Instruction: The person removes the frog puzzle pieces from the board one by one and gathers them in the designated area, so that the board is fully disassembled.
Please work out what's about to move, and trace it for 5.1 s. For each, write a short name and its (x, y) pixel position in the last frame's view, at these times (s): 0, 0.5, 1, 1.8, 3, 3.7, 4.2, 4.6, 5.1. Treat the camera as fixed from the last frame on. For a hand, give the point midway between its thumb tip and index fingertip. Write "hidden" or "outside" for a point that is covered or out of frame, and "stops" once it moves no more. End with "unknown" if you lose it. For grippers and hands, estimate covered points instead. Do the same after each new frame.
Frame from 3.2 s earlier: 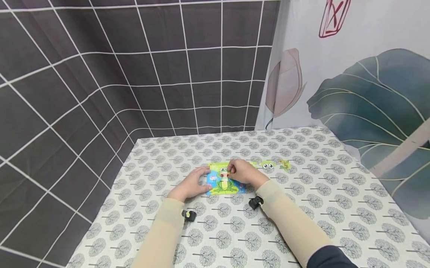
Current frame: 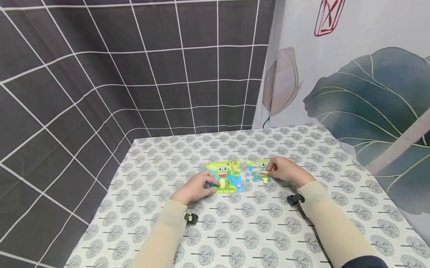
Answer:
left hand: (221, 190) (221, 190) (221, 190) (221, 190) (234, 196) stops
right hand: (271, 174) (273, 174) (275, 173) (273, 173) (239, 174) (238, 177) (238, 174) (237, 171) (239, 169)

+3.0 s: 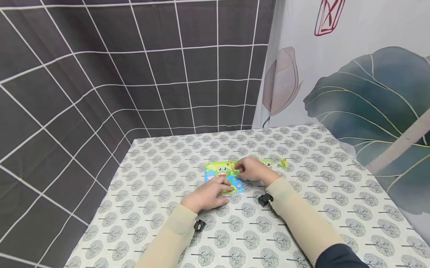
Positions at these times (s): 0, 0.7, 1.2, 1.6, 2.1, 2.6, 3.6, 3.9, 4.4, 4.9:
blue and green pond puzzle piece: (234, 176) (234, 176) (234, 176) (233, 175) (233, 173) (245, 171) (276, 173) (283, 173) (287, 176) (286, 175)
right hand: (239, 174) (238, 177) (238, 175) (237, 171) (239, 169) (250, 166) (283, 169) (290, 169) stops

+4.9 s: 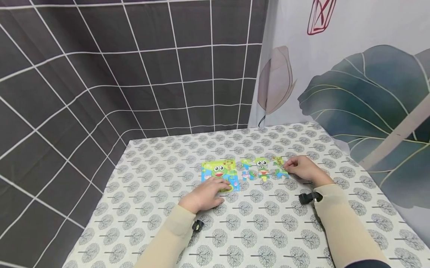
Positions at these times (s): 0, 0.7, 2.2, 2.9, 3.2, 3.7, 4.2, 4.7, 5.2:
left hand: (231, 195) (231, 195) (209, 182) stops
right hand: (288, 168) (288, 169) (229, 171) (218, 184) (216, 186) (217, 186) (216, 184) stops

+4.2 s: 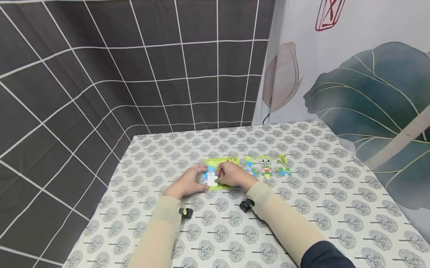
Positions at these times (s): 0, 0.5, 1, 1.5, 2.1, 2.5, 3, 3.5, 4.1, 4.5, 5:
blue corner puzzle piece with lily pad edge: (212, 181) (212, 181) (212, 180) (226, 179) (243, 180) (252, 184) (253, 188) (253, 187) (253, 187) (253, 188) (253, 191)
right hand: (219, 181) (220, 180) (220, 179) (233, 175) (251, 178) (260, 183) (261, 187) (261, 187) (261, 187) (260, 187) (252, 182)

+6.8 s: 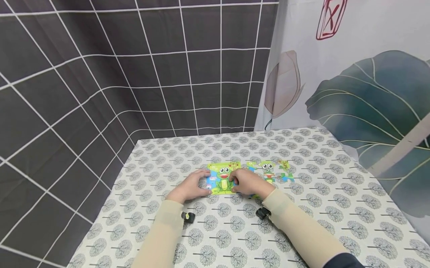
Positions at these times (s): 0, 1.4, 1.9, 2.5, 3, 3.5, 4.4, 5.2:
frog belly puzzle piece: (225, 188) (225, 187) (226, 186) (226, 185) (226, 185) (225, 185) (236, 182) (260, 186)
right hand: (233, 188) (233, 187) (232, 188) (232, 187) (233, 186) (234, 185) (245, 183) (270, 187)

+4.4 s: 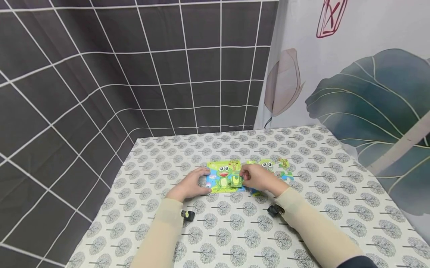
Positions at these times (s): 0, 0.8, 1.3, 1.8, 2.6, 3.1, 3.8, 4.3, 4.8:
frog belly puzzle piece: (235, 181) (260, 185) (269, 189) (274, 190) (274, 190) (274, 192) (274, 192) hidden hidden
right hand: (245, 182) (270, 186) (278, 191) (284, 190) (283, 191) (276, 183) (250, 183) (240, 182) (241, 186)

